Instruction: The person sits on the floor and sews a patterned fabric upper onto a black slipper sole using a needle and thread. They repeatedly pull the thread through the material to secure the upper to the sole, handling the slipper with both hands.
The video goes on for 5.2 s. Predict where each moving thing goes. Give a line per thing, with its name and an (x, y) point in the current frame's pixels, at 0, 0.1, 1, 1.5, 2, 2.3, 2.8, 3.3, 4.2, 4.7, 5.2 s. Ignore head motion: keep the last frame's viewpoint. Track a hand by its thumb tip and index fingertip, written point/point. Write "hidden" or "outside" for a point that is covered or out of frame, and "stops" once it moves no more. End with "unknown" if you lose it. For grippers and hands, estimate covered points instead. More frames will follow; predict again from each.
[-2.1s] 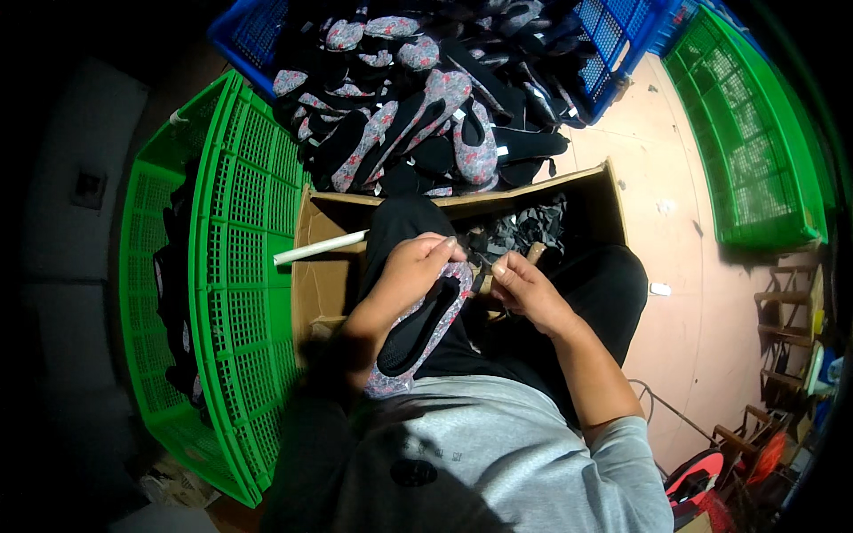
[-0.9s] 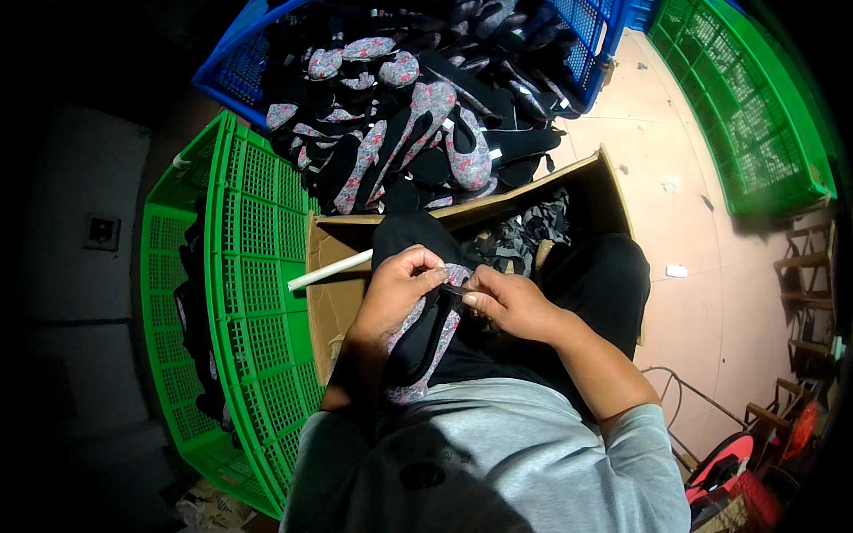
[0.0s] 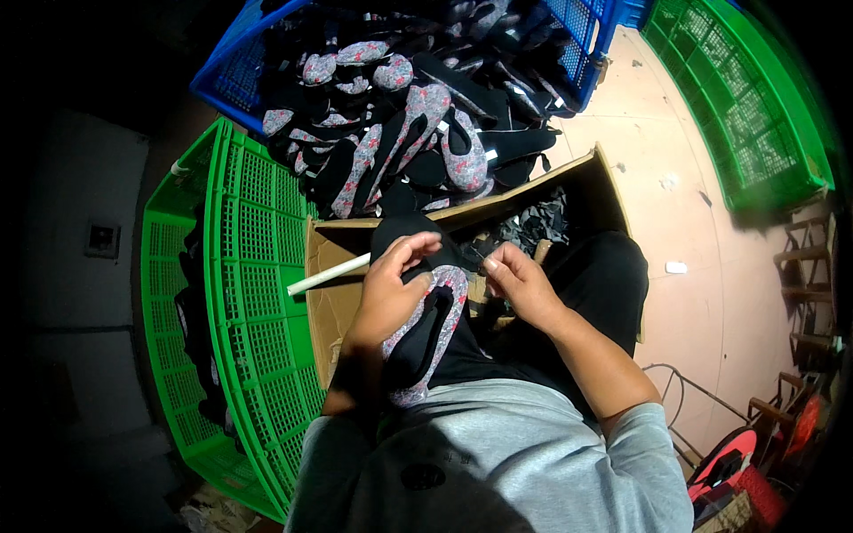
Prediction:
small dark thread snips: (482, 260) (479, 264) (450, 289) (452, 287) (472, 272) (469, 279) (471, 270) (473, 268) (472, 269) (475, 259) (470, 278)
left hand: (428, 275)/(437, 254) (430, 293)/(444, 274) (433, 287)/(439, 270) (435, 286)/(441, 270) (437, 284)/(427, 243) (441, 289)/(428, 242) (430, 286)/(427, 249) (437, 264)/(432, 251) (437, 259)/(440, 221) (439, 274)/(440, 247) (429, 300)/(438, 271)
right hand: (487, 264)/(490, 273) (485, 266)/(489, 275) (458, 303)/(462, 289) (460, 297)/(466, 289) (470, 271)/(476, 268) (445, 295)/(467, 266) (466, 288)/(473, 257) (463, 287)/(470, 259) (462, 286)/(466, 261) (467, 277)/(472, 246) (467, 287)/(465, 271)

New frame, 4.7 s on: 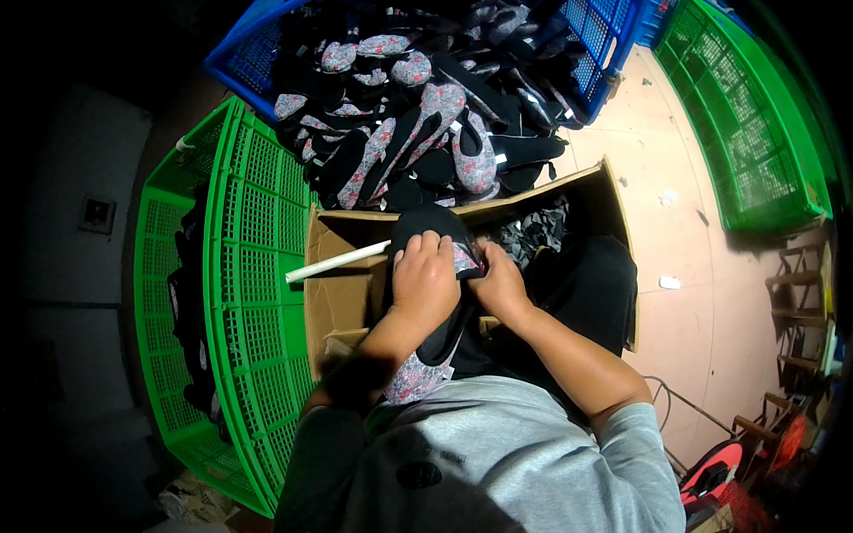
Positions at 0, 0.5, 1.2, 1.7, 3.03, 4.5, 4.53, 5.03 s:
floral and black fabric slipper: (437, 333) (437, 341) (430, 355) (445, 364) (435, 344) stops
small dark thread snips: (480, 259) (475, 276) (465, 294) (477, 303) (480, 278) (469, 293) stops
left hand: (445, 271)/(447, 243) (434, 295)/(445, 267) (435, 328)/(435, 329) (441, 328)/(463, 334) (452, 307)/(440, 292) (434, 293)/(435, 274) stops
right hand: (471, 276)/(478, 246) (472, 286)/(471, 269) (461, 331)/(449, 317) (468, 325)/(461, 322) (467, 290)/(468, 284) (472, 297)/(470, 281) (472, 297)/(470, 280) (463, 305)/(468, 290)

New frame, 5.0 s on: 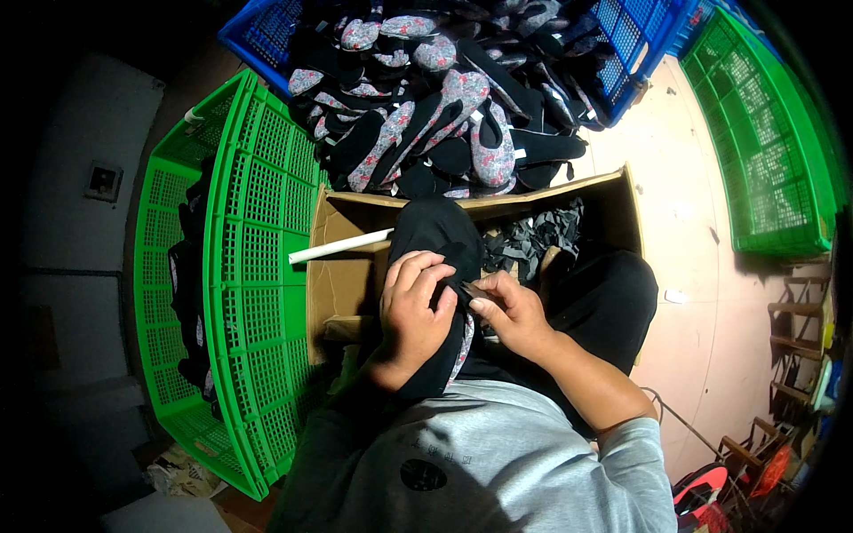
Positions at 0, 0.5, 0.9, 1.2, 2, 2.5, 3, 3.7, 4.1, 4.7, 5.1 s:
small dark thread snips: (477, 293) (469, 288) (476, 282) (478, 281) (467, 289) (468, 287) (488, 284) (487, 281) (489, 271) (496, 274) (481, 282)
left hand: (446, 290)/(448, 272) (449, 290)/(451, 272) (449, 291)/(451, 273) (455, 293)/(453, 278) (452, 273)/(446, 273) (458, 272)/(452, 271) (457, 217)/(460, 210) (449, 281)/(458, 268) (455, 271)/(461, 255) (454, 271)/(459, 262) (459, 264)/(460, 257)
right hand: (473, 306)/(479, 289) (471, 299)/(481, 284) (474, 291)/(476, 283) (476, 290)/(477, 284) (471, 300)/(477, 296) (471, 298)/(479, 293) (462, 305)/(480, 280) (474, 291)/(480, 268) (472, 283)/(474, 264) (481, 285)/(486, 254) (485, 294)/(481, 265)

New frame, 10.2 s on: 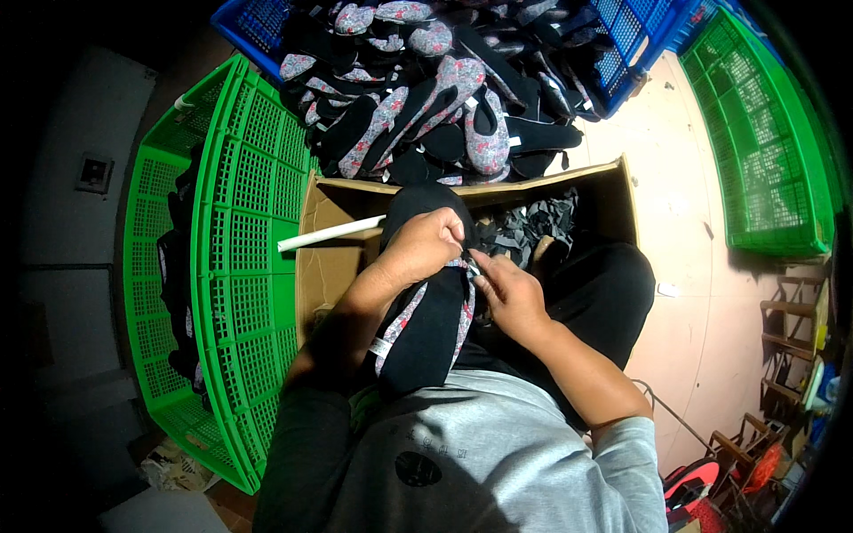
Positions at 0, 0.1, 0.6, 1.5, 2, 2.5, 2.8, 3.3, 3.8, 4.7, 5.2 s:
floral and black fabric slipper: (425, 326) (425, 326) (426, 326) (426, 327) (425, 327) (425, 328) (426, 328) (425, 328) (427, 324) (407, 297) (387, 254)
small dark thread snips: (475, 269) (474, 268) (470, 262) (471, 261) (505, 253) (491, 248) (490, 251) (491, 254) (483, 270) (484, 266) (484, 285)
left hand: (453, 249)/(456, 239) (454, 249)/(456, 240) (454, 249)/(456, 240) (455, 249)/(456, 241) (457, 256)/(460, 244) (464, 273)/(460, 253) (461, 272)/(461, 249) (450, 271)/(459, 247) (438, 271)/(447, 242) (387, 268)/(371, 270) (350, 242)/(340, 246)
right hand: (479, 281)/(474, 254) (478, 281)/(474, 254) (476, 279)/(472, 251) (478, 272)/(474, 250) (485, 257)/(482, 255) (474, 264)/(473, 267) (472, 263)/(471, 264) (471, 263)/(470, 265) (463, 278)/(476, 264) (473, 277)/(482, 262) (465, 305)/(469, 271)

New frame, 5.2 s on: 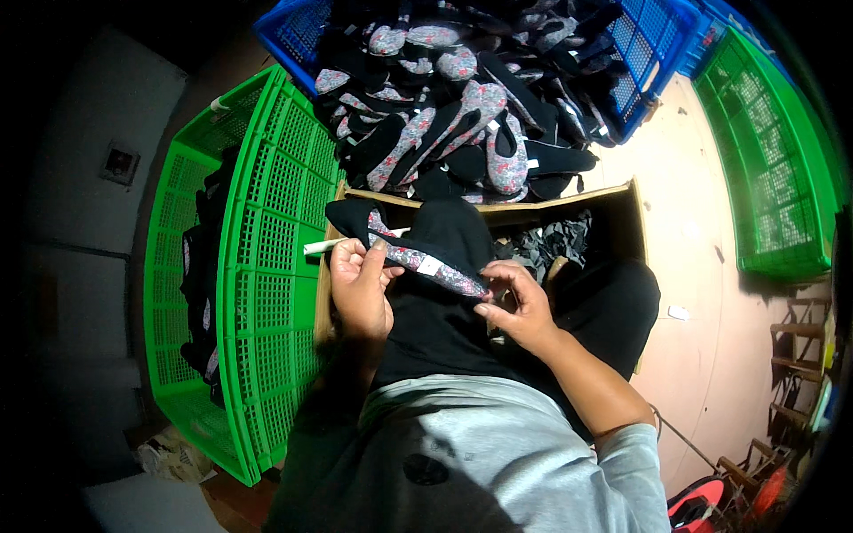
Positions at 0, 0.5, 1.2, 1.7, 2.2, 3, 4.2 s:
floral and black fabric slipper: (411, 256) (436, 230) (387, 217) (373, 210) (421, 237) (436, 242) (452, 236)
small dark thread snips: (498, 290) (514, 271) (499, 269) (501, 272) (500, 278) (494, 280) (518, 274)
left hand: (377, 242)/(368, 246) (445, 259)/(436, 239) (367, 215)/(374, 212) (346, 224)/(353, 206) (384, 232)/(416, 203) (397, 251)/(429, 233) (443, 259)/(445, 238)
right hand: (480, 308)/(485, 276) (495, 272)/(498, 262) (505, 261)/(498, 255) (510, 259)/(493, 257) (505, 275)/(497, 268) (494, 290)/(490, 274) (512, 283)/(521, 261)

